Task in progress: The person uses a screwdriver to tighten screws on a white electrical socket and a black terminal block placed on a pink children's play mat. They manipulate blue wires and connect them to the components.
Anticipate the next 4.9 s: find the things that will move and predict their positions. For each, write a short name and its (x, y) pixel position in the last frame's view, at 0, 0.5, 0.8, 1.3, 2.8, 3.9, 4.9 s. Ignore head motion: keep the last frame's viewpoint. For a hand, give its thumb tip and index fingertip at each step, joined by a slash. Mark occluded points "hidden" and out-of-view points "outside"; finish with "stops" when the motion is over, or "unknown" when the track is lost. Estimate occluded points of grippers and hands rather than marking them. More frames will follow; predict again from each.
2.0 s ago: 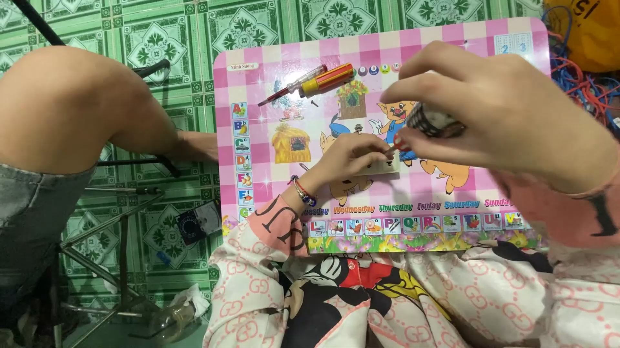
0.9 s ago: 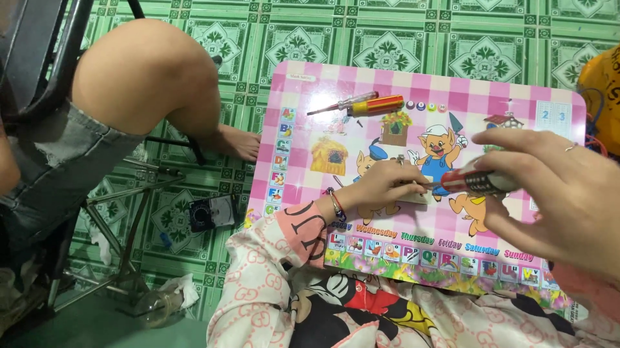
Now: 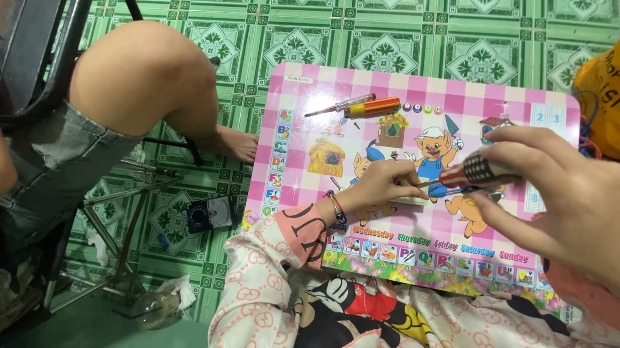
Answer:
stars-and-stripes screwdriver: (465, 174) (487, 188) (482, 178) (470, 196) (485, 209) (474, 211) (473, 212)
left hand: (424, 198)/(412, 189) (425, 200)/(417, 192) (401, 174)/(414, 176) (401, 183)/(407, 183) (417, 195)/(407, 186) (413, 203)/(408, 180) (411, 197)/(396, 187)
right hand: (473, 196)/(488, 148) (484, 187)/(500, 172) (484, 184)/(500, 172) (460, 233)/(476, 207) (488, 223)/(488, 195) (470, 196)/(487, 196) (467, 199)/(487, 199)

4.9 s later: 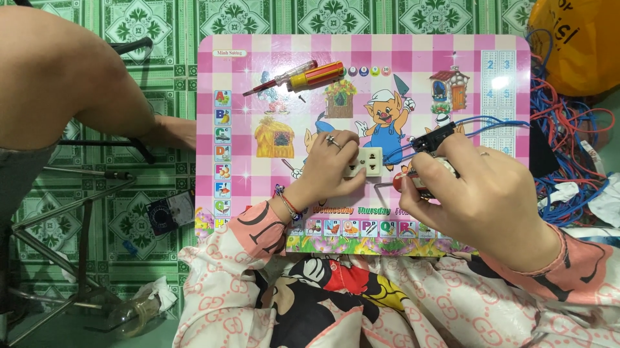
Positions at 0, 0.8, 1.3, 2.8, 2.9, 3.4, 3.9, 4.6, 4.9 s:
stars-and-stripes screwdriver: (415, 180) (415, 179) (416, 179) (416, 178) (416, 178) (416, 177) (504, 80) (445, 93) (445, 93)
left hand: (365, 168)/(349, 160) (366, 160)/(358, 157) (365, 161)/(359, 159) (355, 143)/(352, 141) (334, 122)/(332, 122) (374, 184)/(370, 138) (377, 181)/(366, 142) (373, 179)/(368, 143) (366, 181)/(370, 146)
right hand: (409, 166)/(427, 165) (409, 167)/(421, 165) (411, 166)/(420, 165) (412, 166)/(422, 166) (412, 166)/(423, 166) (414, 162)/(425, 158) (533, 65)/(569, 48) (372, 185)/(367, 138) (373, 182)/(377, 143)

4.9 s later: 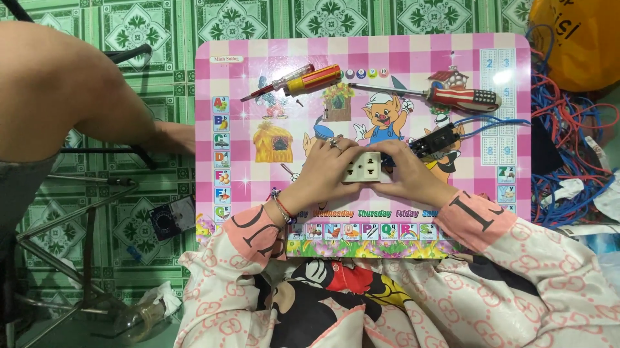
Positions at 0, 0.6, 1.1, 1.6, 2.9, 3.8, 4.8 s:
stars-and-stripes screwdriver: (438, 96) (438, 96) (438, 96) (438, 96) (440, 98) (505, 110) (450, 122)
white socket cover: (358, 167) (358, 166) (291, 117) (254, 139) stops
black socket base: hidden (385, 163) (347, 164) (347, 164) (351, 171) (298, 156) (298, 156)
black terminal block: (435, 141) (435, 141) (435, 141) (435, 141) (435, 141) (431, 143) (391, 154)
left hand: (362, 185)/(365, 150) (360, 184)/(365, 151) (299, 132)/(288, 99) (308, 151)/(312, 117) (382, 115)/(386, 97) (431, 144)/(439, 123) (381, 170)/(385, 142)
right hand: (369, 185)/(372, 147) (370, 182)/(377, 147) (364, 180)/(369, 148) (364, 180)/(365, 155) (362, 185)/(363, 160) (473, 114)/(465, 103) (416, 129)/(418, 121)

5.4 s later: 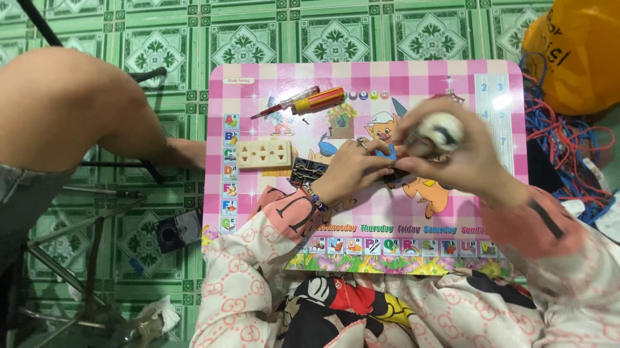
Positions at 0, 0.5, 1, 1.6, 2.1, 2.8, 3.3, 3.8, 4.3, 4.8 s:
stars-and-stripes screwdriver: (429, 138) (414, 148) (440, 151) (449, 157) (456, 165) (457, 165) (532, 137) (472, 162) (467, 154) (466, 165)
black terminal block: (397, 176) (402, 170) (400, 171) (401, 171) (401, 170) (404, 170) (411, 167) (375, 188) stops
long blue wire pair: (490, 141) (490, 141) hidden hidden hidden hidden (458, 150) (428, 180) stops
left hand: (390, 171)/(392, 167) (388, 170)/(394, 157) (376, 174)/(388, 158) (371, 168)/(368, 165) (371, 161)/(366, 160) (385, 198)/(391, 159) (418, 176)/(419, 148) (374, 199)/(381, 175) (386, 198)/(384, 173) (385, 198)/(386, 171)
right hand: (392, 164)/(399, 127) (448, 151)/(421, 147) (438, 144)/(449, 119) (445, 144)/(473, 134) (455, 151)/(480, 141) (442, 174)/(475, 144) (563, 109)/(586, 103) (470, 145)/(502, 137) (473, 137)/(501, 129) (470, 158)/(506, 140)

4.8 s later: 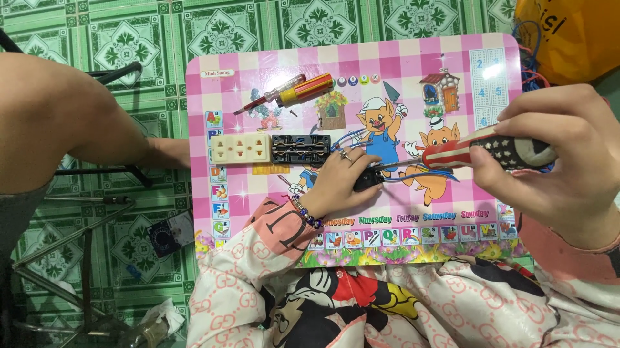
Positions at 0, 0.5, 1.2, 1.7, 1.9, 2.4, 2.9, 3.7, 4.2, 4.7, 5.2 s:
stars-and-stripes screwdriver: (465, 153) (459, 151) (422, 154) (417, 156) (426, 172) (426, 156) (428, 164) (411, 161) (416, 164) (442, 178) (459, 186)
left hand: (380, 187)/(379, 158) (381, 186)/(380, 161) (387, 167)/(394, 163) (388, 168)/(391, 165) (392, 171)/(395, 167) (385, 170)/(396, 157) (384, 166)/(393, 162) (386, 172)/(380, 169) (385, 173)/(377, 170) (369, 169)/(383, 168) (367, 170)/(382, 168)
right hand: (468, 145)/(507, 125) (461, 139)/(493, 124) (405, 173)/(409, 164) (399, 151)/(418, 120) (426, 188)/(426, 184) (404, 170)/(424, 109) (414, 178)/(430, 141) (404, 160)/(396, 154) (445, 231)/(456, 121) (438, 199)/(445, 167) (453, 196)/(488, 186)

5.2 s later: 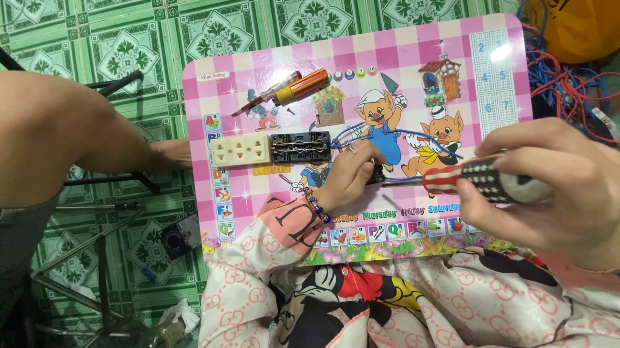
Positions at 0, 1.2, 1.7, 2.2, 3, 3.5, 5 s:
stars-and-stripes screwdriver: (460, 180) (430, 181) (433, 191) (425, 188) (419, 166) (416, 193) hidden
black terminal block: (374, 174) (386, 177) (376, 180) (376, 181) (373, 179) (371, 178) (369, 176)
left hand: (367, 166)/(383, 163) (381, 182)/(402, 168) (399, 189)/(397, 178) (395, 188)/(393, 179) (390, 180)/(392, 176) (392, 187)/(391, 179) (375, 171)/(386, 149)
right hand: (454, 190)/(490, 178) (426, 199)/(441, 187) (411, 172)/(403, 156) (407, 170)/(405, 174) (391, 185)/(390, 177) (403, 178)/(401, 176) unknown

